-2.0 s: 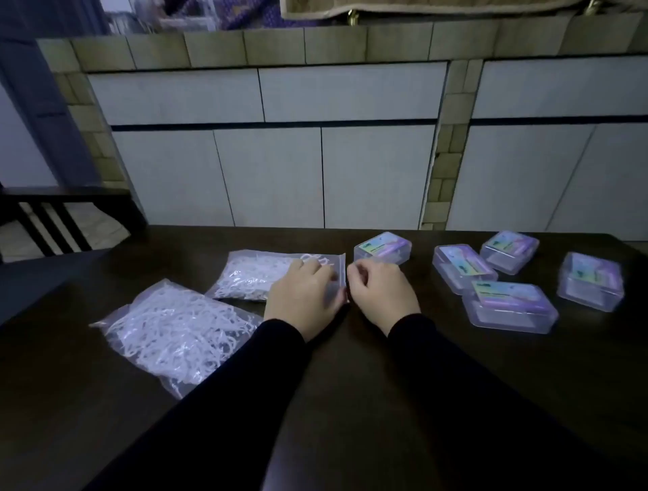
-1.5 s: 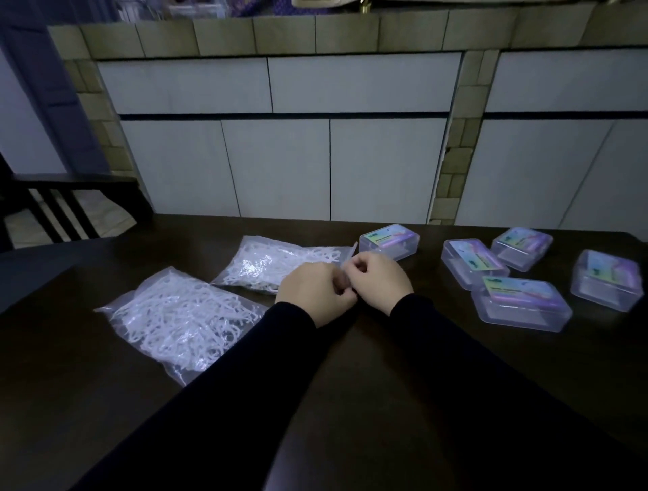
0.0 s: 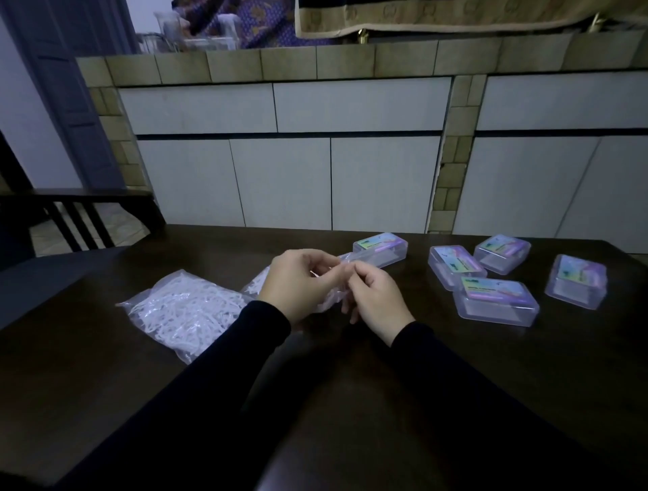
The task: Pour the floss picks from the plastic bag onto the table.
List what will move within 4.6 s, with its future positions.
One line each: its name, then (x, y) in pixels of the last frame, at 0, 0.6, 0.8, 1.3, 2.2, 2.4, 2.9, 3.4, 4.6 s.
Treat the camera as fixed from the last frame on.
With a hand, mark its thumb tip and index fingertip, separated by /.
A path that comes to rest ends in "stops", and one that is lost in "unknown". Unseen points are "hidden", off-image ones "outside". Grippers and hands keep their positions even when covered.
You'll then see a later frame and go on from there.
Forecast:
clear zip plastic bag: (326, 289) (324, 278) (319, 276) (318, 286) (338, 289) (341, 290) (338, 284) (317, 271) (295, 288)
heap of white floss picks: (326, 295) (327, 278) (323, 279) (320, 287) (334, 289) (334, 291) (332, 285) (320, 276) (308, 298)
left hand: (348, 264)/(344, 268) (310, 249)/(313, 253) (300, 246)/(303, 250) (305, 242)/(306, 248) (291, 274)/(278, 286) (288, 272)/(280, 285) (279, 248)/(280, 259) (267, 204)/(265, 210) (250, 223)/(244, 225)
right hand: (343, 265)/(330, 276) (350, 265)/(353, 283) (357, 265)/(362, 281) (363, 277)/(370, 267) (379, 277)/(405, 251) (388, 265)/(408, 256) (389, 269)/(399, 258) (368, 286)/(365, 281) (344, 290)/(352, 280)

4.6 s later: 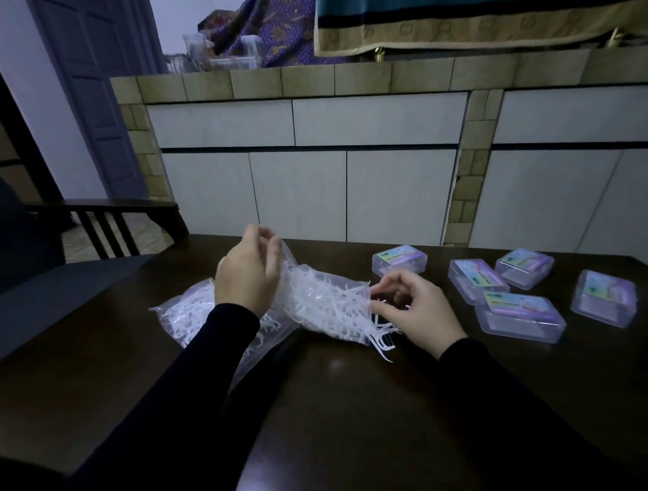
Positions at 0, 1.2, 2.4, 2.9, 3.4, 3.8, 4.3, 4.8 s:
heap of white floss picks: (332, 309) (343, 321) (360, 330) (353, 327) (347, 327) (342, 323) (354, 326) (448, 328)
left hand: (277, 235)/(271, 237) (276, 252)/(274, 253) (265, 249)/(263, 253) (263, 248)/(263, 252) stops
right hand: (366, 302)/(375, 292) (371, 315)/(374, 299) (386, 313)/(383, 300) (359, 317)/(366, 301) (338, 320)/(340, 294) (342, 309)/(342, 285) (347, 318)/(364, 315) (339, 320)/(344, 305)

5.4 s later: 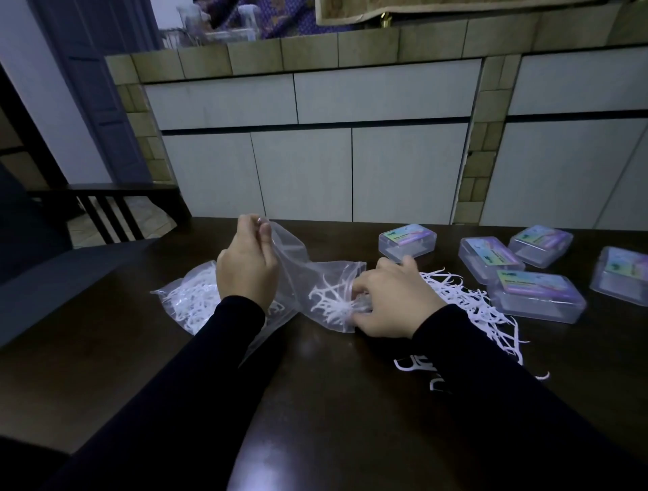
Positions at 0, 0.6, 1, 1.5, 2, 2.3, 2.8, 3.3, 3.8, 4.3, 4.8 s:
clear zip plastic bag: (311, 282) (310, 281) (309, 282) (308, 279) (304, 277) (307, 278) (308, 274) (292, 262) (326, 254) (346, 247) (343, 254)
left hand: (262, 221)/(262, 227) (262, 218)/(261, 221) (256, 220)/(257, 225) (260, 218)/(260, 222) (254, 214)/(256, 215) (258, 215)/(259, 216) (255, 218)/(254, 219) (234, 214)/(234, 210) (259, 210)/(259, 203) (299, 223)/(310, 227) (287, 222)/(293, 229)
right hand: (340, 308)/(341, 296) (344, 319)/(337, 287) (334, 308)/(341, 306) (324, 309)/(328, 306) (329, 303)/(338, 288) (326, 301)/(338, 305) (372, 267)/(374, 264) (363, 285)/(360, 284) (393, 219)/(379, 244) (398, 216)/(399, 222) (422, 217)/(406, 226)

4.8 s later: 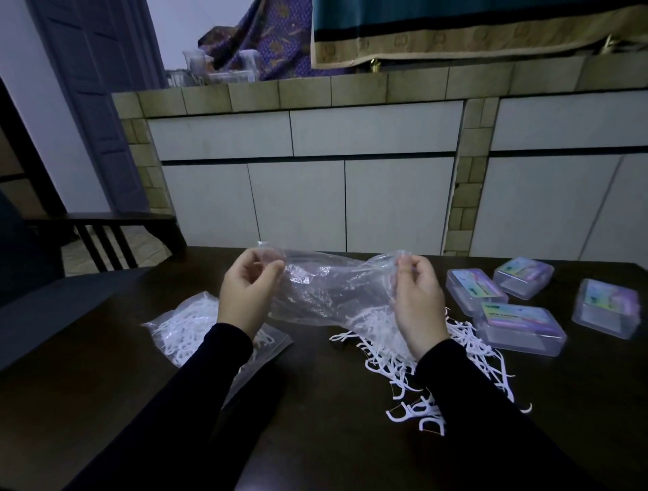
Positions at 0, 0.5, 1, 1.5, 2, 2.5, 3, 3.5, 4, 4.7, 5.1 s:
clear zip plastic bag: (332, 288) (325, 289) (329, 293) (316, 302) (313, 306) (313, 310) (267, 357) (252, 377) (236, 421) (246, 387) (265, 378)
plastic bag full of floss picks: (193, 329) (193, 329) (193, 329) (193, 329) (193, 329) (187, 318) (224, 315) stops
left hand: (278, 256)/(283, 264) (259, 251)/(267, 264) (263, 258)/(268, 271) (251, 280)/(254, 273) (249, 285)/(250, 294) (256, 290)/(257, 298) (223, 328)/(206, 310) (263, 367)/(246, 332) (244, 415)/(219, 360) (248, 378)/(225, 358) (280, 334)/(261, 312)
right hand: (406, 253)/(392, 260) (398, 252)/(386, 264) (403, 265)/(390, 277) (394, 263)/(385, 273) (387, 267)/(378, 278) (385, 267)/(375, 278) (322, 313)/(328, 307) (257, 392)/(261, 346) (243, 426)/(242, 383) (258, 386)/(275, 352) (294, 341)/(293, 326)

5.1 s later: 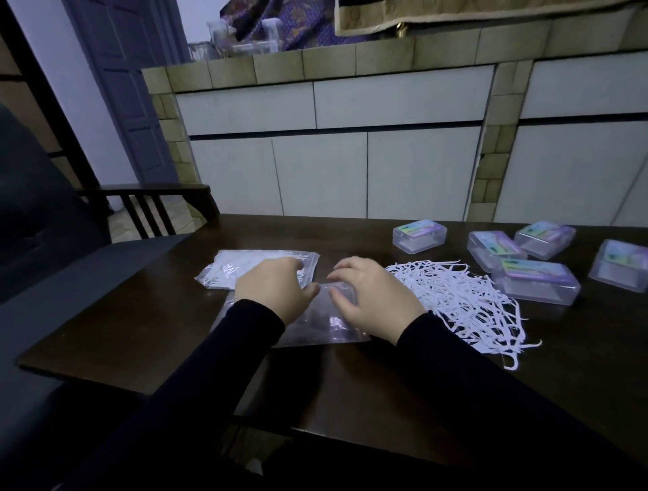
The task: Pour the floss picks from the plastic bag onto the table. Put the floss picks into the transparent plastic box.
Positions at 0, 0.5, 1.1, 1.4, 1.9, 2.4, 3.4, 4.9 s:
transparent plastic box with labeled lid: (536, 281) (520, 272) (537, 282) (545, 283) (549, 288) (535, 280) (548, 271) (548, 271)
left hand: (317, 279)/(299, 263) (506, 265)/(501, 255) (549, 300)/(524, 266) (564, 290)/(531, 257) (565, 262)/(533, 258) (496, 249)/(483, 235) (455, 240)/(446, 249) (421, 281)/(396, 282)
right hand: (330, 284)/(327, 275) (510, 265)/(515, 238) (527, 303)/(530, 260) (527, 304)/(532, 265) (526, 308)/(528, 269) (524, 305)/(541, 270) (495, 276)/(495, 262) (419, 291)/(441, 280)

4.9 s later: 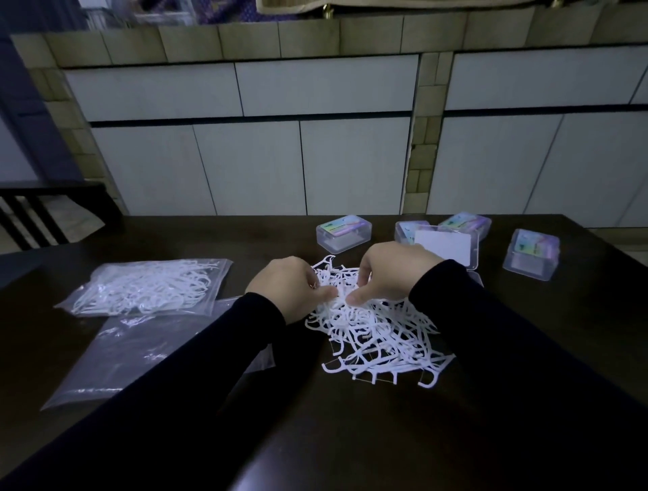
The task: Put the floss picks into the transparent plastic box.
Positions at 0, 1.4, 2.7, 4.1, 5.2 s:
transparent plastic box with labeled lid: (451, 261) (451, 261) (451, 261) (469, 279) (466, 281)
small bunch of white floss picks: (341, 295) (372, 227) (444, 251) (448, 286) (447, 292)
left hand: (339, 287)/(315, 289) (333, 211)/(336, 211) (402, 230)/(414, 229) (419, 252)/(426, 242) (420, 268)/(423, 266)
right hand: (338, 298)/(364, 282) (383, 228)/(386, 231) (465, 260)/(465, 256) (457, 308)/(464, 267) (458, 308)/(462, 258)

